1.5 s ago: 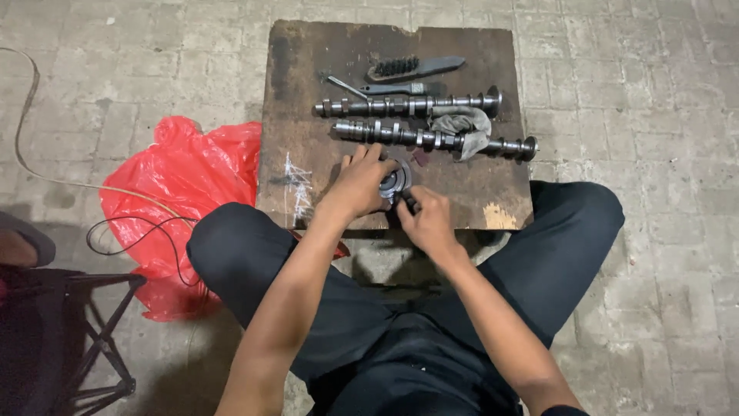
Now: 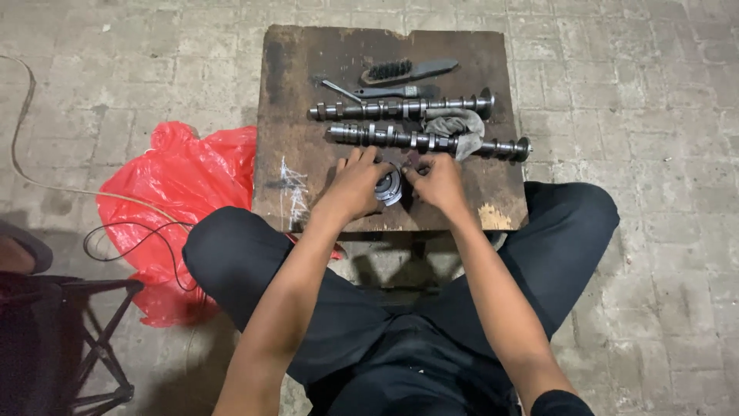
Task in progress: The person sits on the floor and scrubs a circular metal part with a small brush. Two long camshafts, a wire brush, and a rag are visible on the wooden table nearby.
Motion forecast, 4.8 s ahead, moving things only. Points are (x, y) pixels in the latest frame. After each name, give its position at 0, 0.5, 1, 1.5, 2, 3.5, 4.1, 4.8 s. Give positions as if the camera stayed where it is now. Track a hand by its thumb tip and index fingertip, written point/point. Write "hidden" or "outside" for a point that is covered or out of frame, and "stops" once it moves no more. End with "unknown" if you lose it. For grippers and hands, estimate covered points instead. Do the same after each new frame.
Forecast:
small dark scrubbing piece: (410, 180) (406, 178) (406, 186) (402, 188) (397, 197) (404, 192) (404, 184) (396, 205)
left hand: (380, 207)/(385, 170) (379, 205)/(384, 170) (372, 205)/(373, 161) (382, 207)/(371, 159) (385, 208)/(371, 161) (383, 210)/(373, 158) stops
right hand: (411, 168)/(414, 175) (410, 168)/(413, 178) (405, 188)/(418, 168) (402, 189)/(407, 181) (397, 197)/(395, 192) (401, 192)/(401, 190) (399, 182)/(406, 173) (393, 204)/(393, 203)

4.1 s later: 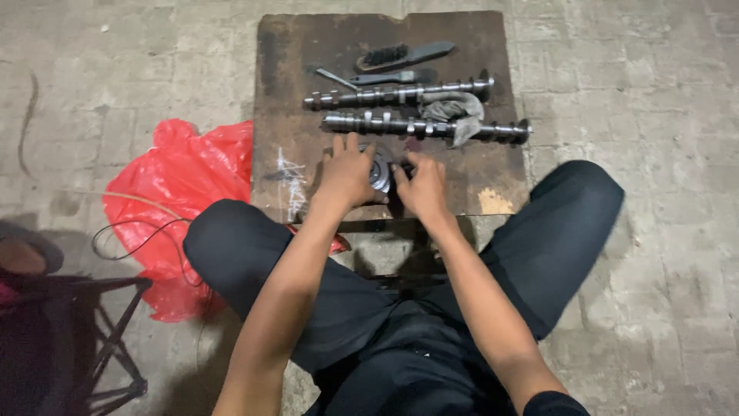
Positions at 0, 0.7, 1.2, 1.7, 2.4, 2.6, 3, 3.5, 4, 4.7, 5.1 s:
small dark scrubbing piece: (402, 173) (394, 195) (430, 159) (420, 170) (418, 176) (414, 185) (414, 179) (418, 178) (413, 168) stops
left hand: (373, 195)/(368, 146) (372, 198)/(366, 143) (398, 199)/(357, 145) (384, 209)/(367, 145) (385, 210)/(382, 156) (384, 210)/(384, 152) (383, 212)/(383, 155) stops
right hand: (397, 171)/(404, 162) (390, 194)/(390, 193) (428, 167)/(427, 165) (418, 171)/(412, 168) (411, 177)/(413, 173) (408, 187)/(412, 184) (408, 181)/(413, 179) (410, 180)/(412, 175) (407, 167)/(409, 166) (410, 176)/(408, 171) (406, 168)/(404, 163)

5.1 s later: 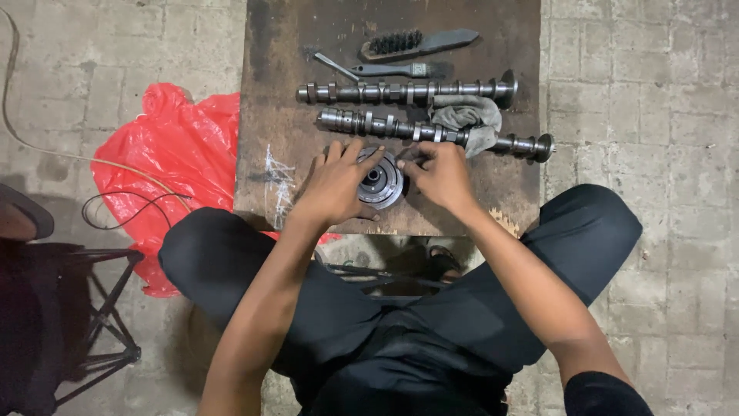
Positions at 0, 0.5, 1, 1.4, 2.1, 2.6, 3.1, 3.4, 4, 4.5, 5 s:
small dark scrubbing piece: (409, 169) (410, 165) (412, 181) (407, 171) (412, 177) (402, 164) (414, 191) (410, 190) (408, 189) (409, 185) (406, 172)
left hand: (374, 218)/(380, 153) (373, 217)/(379, 154) (355, 201)/(378, 160) (365, 219)/(378, 164) (370, 223)/(381, 165) (367, 224)/(380, 167) (346, 213)/(369, 161) (378, 215)/(371, 154) stops
right hand: (405, 167)/(405, 161) (407, 169)/(408, 166) (409, 183)/(409, 180) (403, 167)/(402, 163) (408, 179)/(408, 176) (398, 162)/(398, 154) (410, 187)/(411, 187) (407, 189)/(407, 186) (403, 185)/(404, 184) (404, 184)/(405, 185) (400, 170)/(403, 166)

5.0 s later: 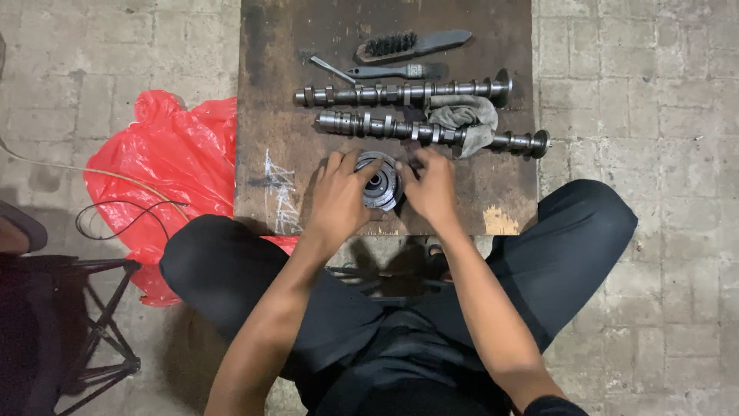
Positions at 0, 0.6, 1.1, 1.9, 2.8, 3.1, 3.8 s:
small dark scrubbing piece: (408, 168) (409, 171) (413, 188) (407, 169) (416, 196) (409, 165) (410, 201)
left hand: (383, 215)/(380, 162) (374, 221)/(382, 167) (396, 216)/(375, 154) (394, 214)/(368, 153) (395, 220)/(371, 155) (396, 219)/(371, 152) (398, 226)/(381, 145)
right hand: (401, 166)/(404, 162) (407, 173)/(410, 170) (414, 185)/(412, 181) (404, 166)/(405, 162) (411, 195)/(412, 193) (404, 166)/(405, 160) (414, 200)/(412, 195)

